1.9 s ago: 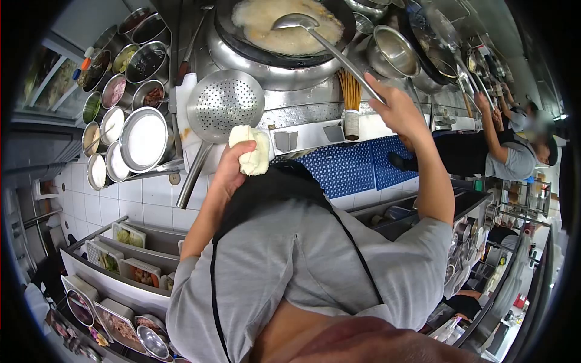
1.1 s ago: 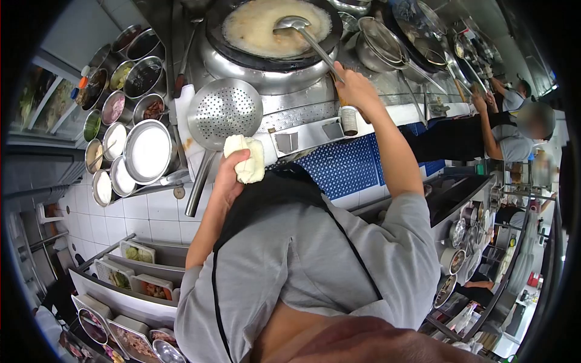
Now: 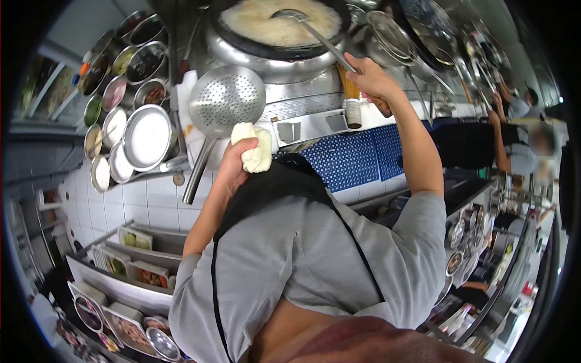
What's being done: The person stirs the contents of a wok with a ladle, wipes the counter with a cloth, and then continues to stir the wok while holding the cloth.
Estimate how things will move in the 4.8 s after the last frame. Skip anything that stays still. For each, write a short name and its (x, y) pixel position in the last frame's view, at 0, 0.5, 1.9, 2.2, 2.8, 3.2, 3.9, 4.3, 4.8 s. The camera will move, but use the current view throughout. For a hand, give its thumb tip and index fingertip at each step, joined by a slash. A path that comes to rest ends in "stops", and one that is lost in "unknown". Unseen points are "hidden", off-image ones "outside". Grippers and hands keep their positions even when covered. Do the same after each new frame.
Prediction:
long metal ladle with wooden handle: (332, 49) (352, 42) (343, 47) (352, 65) (326, 46) (309, 21) (319, 45) (338, 59) (314, 29)
folded pale yellow cloth: (252, 147) (253, 146) (247, 149) (254, 147) (255, 145) (251, 151) (288, 146) (288, 148) (261, 154)
left hand: (255, 140)/(258, 132) (254, 140)/(258, 131) (249, 142)/(252, 132) (258, 141)/(261, 130) (257, 139)/(261, 130) (250, 143)/(255, 135) (290, 141)/(299, 138) (293, 144)/(302, 141) (264, 149)/(276, 143)
right hand: (349, 74)/(347, 55) (357, 64)/(362, 51) (349, 80)/(351, 58) (381, 115)/(376, 85) (351, 80)/(345, 55) (324, 47)/(319, 32) (337, 78)/(325, 61) (363, 101)/(350, 73) (327, 61)/(325, 43)

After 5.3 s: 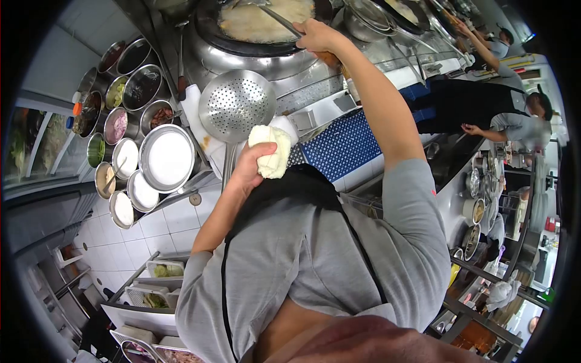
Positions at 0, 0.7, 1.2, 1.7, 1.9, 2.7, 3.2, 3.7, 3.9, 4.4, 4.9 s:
long metal ladle with wooden handle: (285, 24) (361, 46) (344, 50) (301, 25) (290, 18) (310, 40) (338, 53) (317, 19) (306, 12) (306, 27) (345, 39)
folded pale yellow cloth: (271, 151) (284, 170) (255, 236) (261, 222) (269, 196) (261, 174) (249, 186) (285, 167) (295, 165) (322, 179) (310, 215)
left hand: (272, 144)/(279, 136) (287, 167)/(287, 159) (264, 235)/(260, 238) (274, 222)/(259, 219) (271, 202)/(256, 191) (267, 184)/(248, 169) (263, 187)/(244, 176) (297, 165)/(281, 155) (308, 162)/(292, 154) (333, 176)/(317, 170) (322, 213)/(309, 205)
right hand: (302, 43)/(294, 23) (392, 79)/(378, 51) (363, 70)/(349, 48) (315, 41)/(309, 33) (305, 34)/(299, 26) (342, 67)/(326, 44) (376, 81)/(359, 56) (339, 48)/(335, 33) (323, 39)/(319, 25) (331, 48)/(320, 35) (373, 62)/(355, 38)

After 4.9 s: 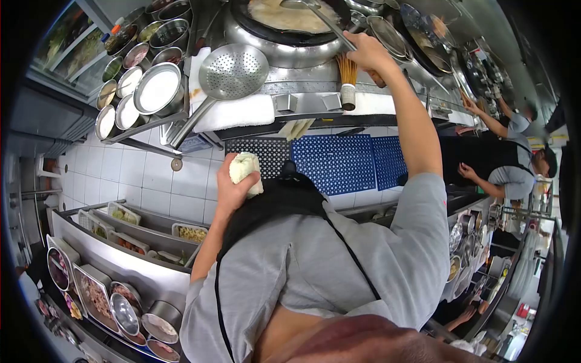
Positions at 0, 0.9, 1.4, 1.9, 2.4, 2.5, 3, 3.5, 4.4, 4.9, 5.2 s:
long metal ladle with wooden handle: (335, 29) (333, 21) (322, 21) (315, 25) (325, 30) (326, 33) (312, 24) (309, 10) (339, 33) (334, 27) (318, 18)
folded pale yellow cloth: (245, 172) (271, 110) (267, 97) (244, 101) (242, 103) (242, 104) (239, 106) (249, 103) (271, 96) (267, 94) (262, 96)
left hand: (257, 173)/(248, 162) (283, 111)/(272, 101) (278, 96)/(267, 88) (256, 101)/(249, 91) (253, 105)/(248, 95) (252, 107)/(248, 97) (250, 108)/(242, 95) (261, 104)/(252, 93) (282, 99)/(275, 88) (279, 96)/(272, 86) (273, 97)/(265, 87)
right hand: (356, 53)/(346, 32) (347, 44)/(344, 27) (332, 27)/(330, 29) (338, 35)/(334, 39) (350, 62)/(348, 43) (352, 63)/(348, 43) (329, 46)/(326, 31) (321, 30)/(318, 19) (366, 58)/(354, 38) (362, 55)/(351, 39) (336, 41)/(330, 27)

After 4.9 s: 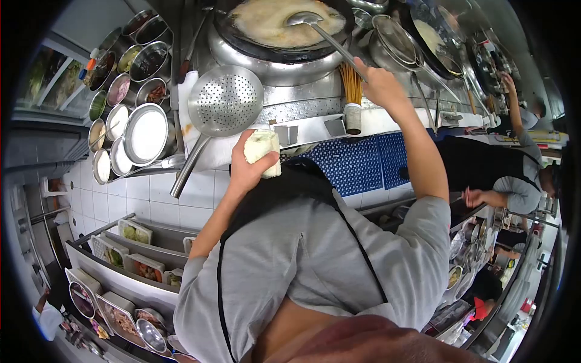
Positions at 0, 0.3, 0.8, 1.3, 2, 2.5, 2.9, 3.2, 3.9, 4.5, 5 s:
long metal ladle with wooden handle: (337, 46) (316, 32) (327, 27) (335, 37) (309, 39) (335, 34) (339, 44) (344, 69) (319, 36) (299, 31) (313, 53)
folded pale yellow cloth: (262, 151) (257, 154) (250, 159) (250, 159) (241, 164) (245, 164) (245, 160) (247, 153) (241, 164) (240, 175) (231, 174)
left hand: (276, 154)/(267, 138) (270, 156)/(260, 140) (264, 161)/(253, 146) (263, 161)/(254, 144) (254, 165)/(244, 148) (258, 166)/(249, 149) (258, 162)/(249, 146) (261, 158)/(253, 142) (253, 164)/(242, 148) (255, 179)/(241, 162) (245, 177)/(234, 160)
right hand: (371, 82)/(357, 60) (340, 61)/(331, 42) (336, 49)/(337, 30) (332, 58)/(339, 47) (328, 43)/(316, 47) (353, 53)/(349, 47) (349, 78)/(351, 55) (383, 122)/(376, 86) (341, 67)/(336, 47) (321, 57)/(315, 38) (346, 86)/(336, 61)

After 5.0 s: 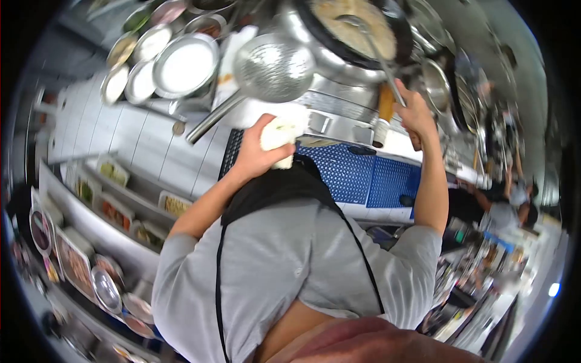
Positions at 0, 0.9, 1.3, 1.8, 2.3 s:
long metal ladle with wooden handle: (383, 65) (391, 49) (381, 38) (394, 66) (409, 88)
folded pale yellow cloth: (278, 139) (294, 132) (290, 137) (301, 136) (303, 133)
left hand: (292, 147)/(284, 126) (307, 139)/(300, 119) (304, 144)/(295, 124) (313, 143)/(308, 124) (315, 141)/(311, 122)
right hand: (399, 105)/(398, 81) (392, 83)/(395, 70) (383, 67)/(384, 52) (405, 103)/(401, 78) (419, 123)/(418, 95)

